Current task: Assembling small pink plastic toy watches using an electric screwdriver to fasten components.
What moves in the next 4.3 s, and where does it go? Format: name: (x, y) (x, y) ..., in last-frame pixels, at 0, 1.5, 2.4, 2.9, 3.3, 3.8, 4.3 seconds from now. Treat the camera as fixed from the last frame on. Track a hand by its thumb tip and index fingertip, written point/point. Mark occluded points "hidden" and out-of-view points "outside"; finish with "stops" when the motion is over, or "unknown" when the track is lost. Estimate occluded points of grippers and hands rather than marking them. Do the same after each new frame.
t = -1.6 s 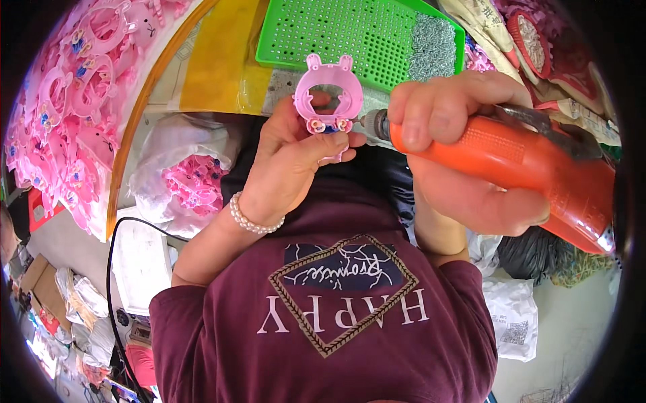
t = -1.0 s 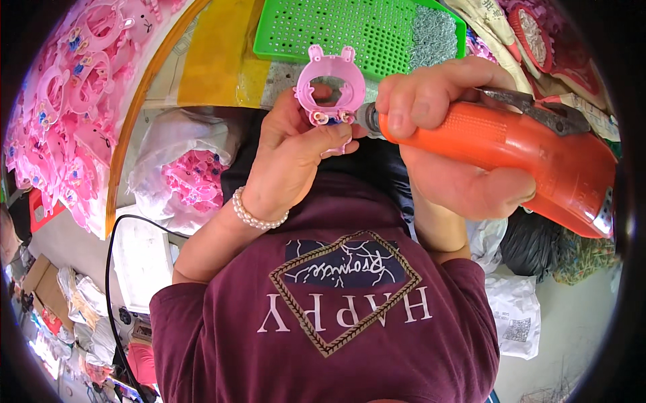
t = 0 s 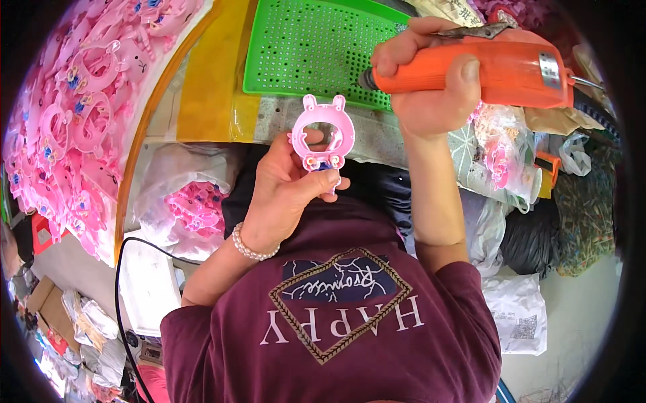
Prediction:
orange electric screwdriver: (474, 73) (465, 192) (441, 231) (473, 222) (470, 199) (483, 176) (483, 143)
pink bunny-shaped toy watch case: (323, 139) (331, 129) (330, 126) (298, 166) hidden hidden hidden
left hand: (336, 171)/(323, 135) (342, 162)/(329, 138) (341, 159)/(331, 137) (302, 192)/(288, 166) (192, 226)/(173, 202) (59, 205)/(47, 209) (65, 196)/(29, 208)
right hand: (480, 69)/(410, 19) (528, 268)/(455, 135) (449, 315)/(386, 166) (531, 294)/(505, 181) (508, 241)/(442, 129) (503, 210)/(459, 104) (507, 176)/(449, 71)

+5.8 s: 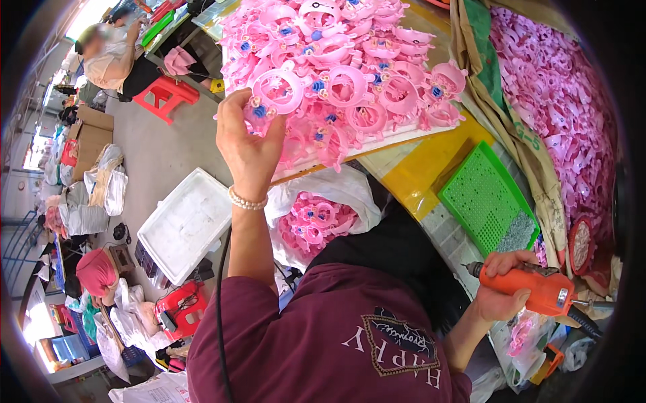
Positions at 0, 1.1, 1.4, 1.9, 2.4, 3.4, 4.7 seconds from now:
orange electric screwdriver: (525, 285) (538, 276) (539, 270) (545, 252) (547, 239) (542, 237) (520, 286)
pink bunny-shaped toy watch case: (275, 96) (436, 217) (438, 224) (435, 232) (442, 235) (446, 234) (450, 231)
left hand: (276, 114)/(254, 94) (428, 229)/(440, 218) (432, 233)/(439, 221) (432, 238)/(442, 234) (437, 245)/(446, 236) (443, 247)/(449, 235) (448, 256)/(452, 238)
right hand: (526, 299)/(528, 247) (550, 283)/(539, 237) (551, 275)/(541, 232) (551, 253)/(534, 212) (550, 235)/(536, 202) (546, 232)/(534, 203) (525, 342)/(529, 256)

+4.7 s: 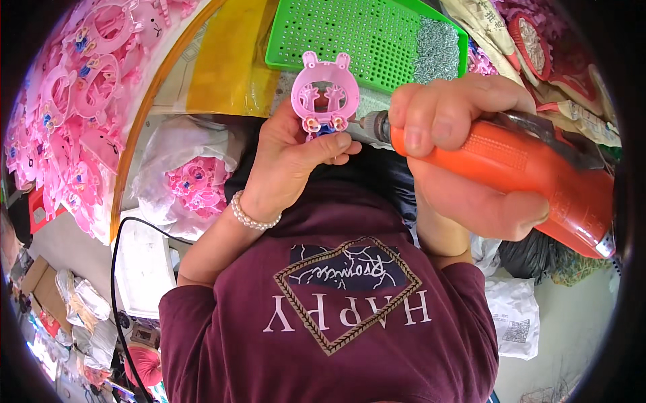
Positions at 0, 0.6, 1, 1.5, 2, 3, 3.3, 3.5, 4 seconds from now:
orange electric screwdriver: (503, 166) (484, 158) (472, 191) (521, 161) (501, 69) (494, 63) (508, 80) (524, 120) (485, 165)
pink bunny-shaped toy watch case: (325, 100) (323, 99) (325, 100) (328, 105) (323, 132) (335, 121) (336, 118) (341, 115) (340, 108)
left hand: (346, 135)/(337, 106) (343, 132)/(336, 107) (343, 127)/(337, 105) (349, 136)/(342, 108) (336, 155)/(328, 118) (339, 142)/(339, 120) (340, 139)/(339, 119) (346, 138)/(344, 118) (341, 135)/(339, 115)
right hand: (540, 264)/(502, 102) (529, 250)/(451, 95) (478, 280)/(420, 136) (560, 257)/(562, 120) (523, 82)/(455, 9) (511, 64)/(447, 5) (552, 111)/(485, 27) (580, 204)/(540, 58) (529, 261)/(468, 106)

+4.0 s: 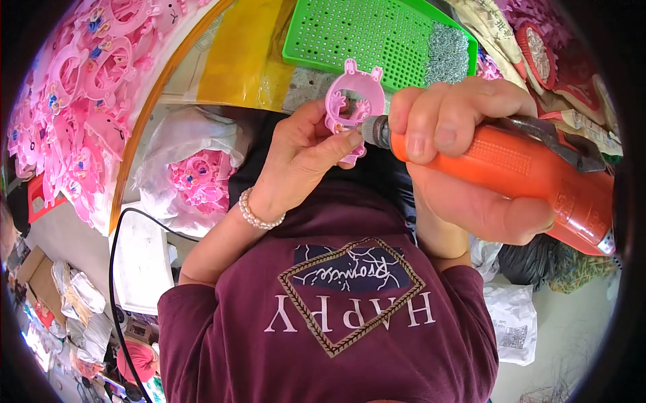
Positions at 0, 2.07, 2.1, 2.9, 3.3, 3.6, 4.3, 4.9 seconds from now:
orange electric screwdriver: (505, 166) (509, 183) (510, 183) (519, 161) (524, 134) (522, 131) (509, 129) (519, 144)
pink bunny-shaped toy watch case: (353, 108) (265, 142) (257, 146) (214, 213) stops
pink bunny-shaped toy watch case: (106, 132) (106, 132) (106, 132) (106, 132) (106, 132) (106, 132) (109, 145) (175, 154)
left hand: (357, 133)/(354, 114) (246, 180)/(249, 159) (231, 185)/(237, 166) (140, 140)/(121, 135) (49, 129)/(45, 126) (47, 128)/(37, 111) (91, 154)/(90, 123) (143, 162)/(140, 135)
right hand: (539, 261)/(494, 109) (550, 234)/(513, 120) (548, 232)/(512, 117) (532, 188)/(488, 81) (538, 161)/(490, 60) (530, 151)/(488, 67) (523, 158)/(483, 65) (537, 169)/(500, 77)

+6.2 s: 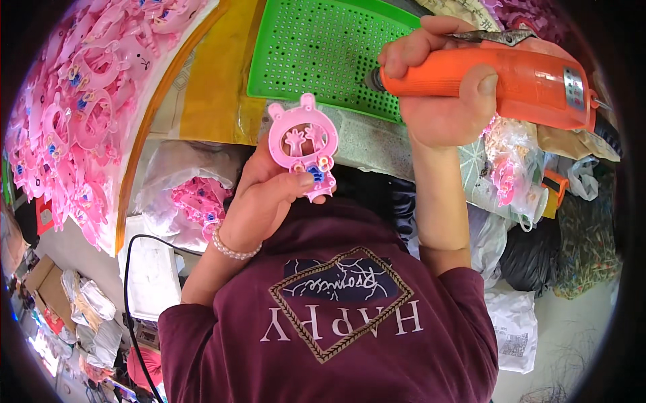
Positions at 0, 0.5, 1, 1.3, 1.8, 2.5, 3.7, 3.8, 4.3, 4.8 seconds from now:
orange electric screwdriver: (482, 79) (481, 80) (506, 161) (478, 224) (464, 224) (444, 247) (484, 87) (485, 87) (495, 91) (505, 201)
pink bunny-shaped toy watch case: (305, 147) (308, 143) (314, 141) (317, 142) (314, 144) (317, 143) (309, 149) (309, 150) (309, 151) (325, 147)
left hand: (311, 176)/(310, 125) (323, 178)/(310, 127) (330, 174)/(316, 134) (335, 178)/(322, 138) (332, 177)/(322, 142) (335, 173)/(324, 140) (323, 181)/(317, 144) (322, 182)/(315, 143) (326, 184)/(319, 145) (338, 179)/(333, 152)
right hand: (503, 87)/(430, 17) (509, 97)/(431, 20) (571, 235)/(536, 86) (514, 297)/(478, 163) (504, 294)/(453, 157) (455, 330)/(390, 176) (488, 85)/(425, 25) (489, 86)/(427, 26) (493, 93)/(434, 28) (557, 285)/(523, 120)

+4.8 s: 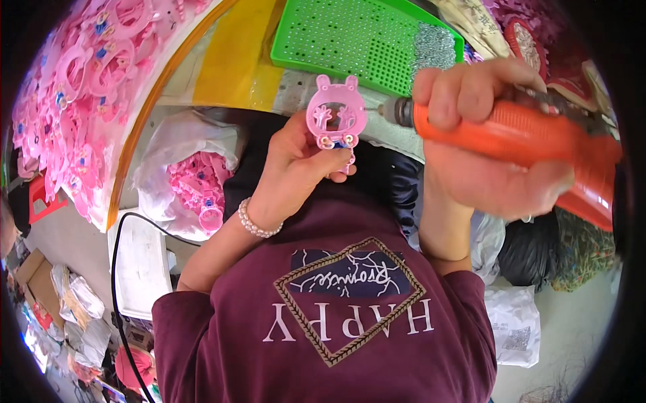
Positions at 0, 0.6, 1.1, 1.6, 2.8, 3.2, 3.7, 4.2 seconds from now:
orange electric screwdriver: (515, 136) (477, 175) (480, 209) (519, 213) (509, 78) (528, 113) (518, 104) (508, 106)
pink bunny-shaped toy watch case: (336, 120) (341, 119) (343, 115) (338, 137) hidden hidden hidden hidden
left hand: (348, 150)/(342, 126) (352, 153)/(346, 128) (356, 150)/(353, 127) (348, 169)/(343, 134) (199, 188)/(197, 176) (220, 180)/(219, 172) (181, 194)/(175, 168) (182, 144)/(172, 125)
right hand: (575, 216)/(517, 63) (525, 253)/(447, 104) (486, 285)/(417, 136) (511, 273)/(457, 138) (529, 96)/(482, 36) (531, 137)/(491, 67) (531, 131)/(485, 53) (513, 120)/(483, 52)

